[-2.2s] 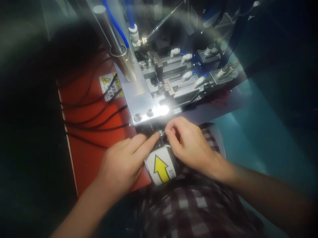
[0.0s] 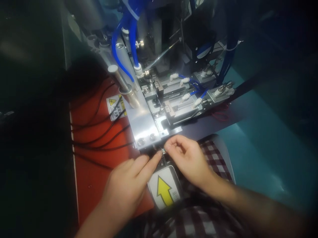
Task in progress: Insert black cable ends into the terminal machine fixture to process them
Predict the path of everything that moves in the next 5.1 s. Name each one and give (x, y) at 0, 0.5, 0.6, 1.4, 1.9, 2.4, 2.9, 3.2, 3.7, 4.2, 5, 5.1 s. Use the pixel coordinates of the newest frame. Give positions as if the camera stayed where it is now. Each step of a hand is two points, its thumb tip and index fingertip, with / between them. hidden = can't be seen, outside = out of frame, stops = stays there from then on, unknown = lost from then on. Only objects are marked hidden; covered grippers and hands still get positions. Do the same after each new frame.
right hand: (167, 146)/(167, 152) (169, 147)/(168, 154) (167, 147)/(168, 154) (168, 146)/(166, 148) (168, 149)/(169, 154) (164, 145)/(170, 152) (168, 143)/(168, 149) (170, 148)/(170, 153) (164, 145)/(164, 151) (171, 141)/(169, 149) (168, 149)/(167, 153) (169, 150)/(168, 153)

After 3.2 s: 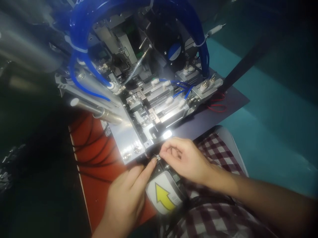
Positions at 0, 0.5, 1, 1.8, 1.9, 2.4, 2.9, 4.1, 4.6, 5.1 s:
right hand: (163, 154)/(163, 159) (156, 152)/(157, 158) (165, 147)/(163, 155) (161, 156)/(161, 159) (161, 156)/(162, 159) (168, 155)/(164, 159) (164, 158)/(166, 159) (163, 158)/(165, 161) stops

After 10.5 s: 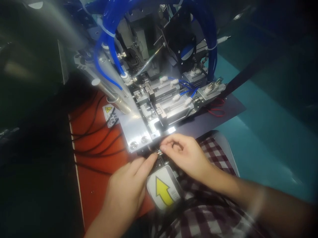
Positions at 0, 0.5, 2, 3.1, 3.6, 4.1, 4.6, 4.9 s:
black cable with stripped wire end: (160, 153) (160, 152) (158, 153) (159, 168) outside outside (153, 201) (151, 197)
left hand: (144, 170)/(155, 156) (142, 170)/(157, 155) (141, 169)/(152, 158) (152, 185)/(155, 169) outside outside (155, 203)/(152, 208) (155, 201)/(150, 207)
right hand: (162, 148)/(162, 150) (164, 147)/(165, 153) (164, 151)/(164, 154) (163, 165)/(168, 176) outside outside (157, 198)/(164, 212) (156, 195)/(161, 200)

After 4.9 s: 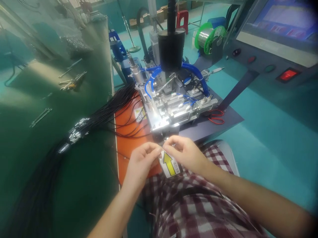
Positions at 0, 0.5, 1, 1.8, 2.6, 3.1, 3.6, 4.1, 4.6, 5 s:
black cable with stripped wire end: (162, 147) (168, 147) (167, 141) (167, 137) stops
left hand: (164, 146)/(161, 154) (169, 150)/(168, 155) (169, 139)/(166, 145) (162, 141)/(164, 140) (161, 144)/(166, 140) stops
right hand: (165, 146)/(167, 152) (169, 146)/(174, 154) (169, 142)/(170, 146) (169, 134)/(172, 139) (171, 139)/(172, 141) (172, 139)/(172, 141) (173, 139)/(172, 139) (169, 135)/(170, 139) (173, 135)/(172, 136) (173, 137)/(170, 136)

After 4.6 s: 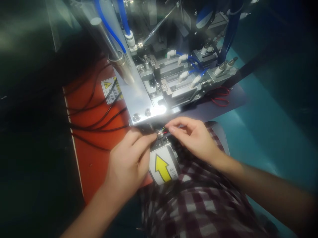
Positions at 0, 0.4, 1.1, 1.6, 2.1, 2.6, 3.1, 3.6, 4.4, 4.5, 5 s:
right hand: (169, 128)/(166, 129) (168, 132)/(164, 130) (170, 129)/(161, 125) (169, 128)/(167, 131) (170, 131)/(164, 128) (168, 131)/(166, 134) (166, 131)/(166, 135) (167, 132)/(166, 136) (170, 132)/(168, 138) (169, 132)/(167, 137) (168, 130)/(166, 134)

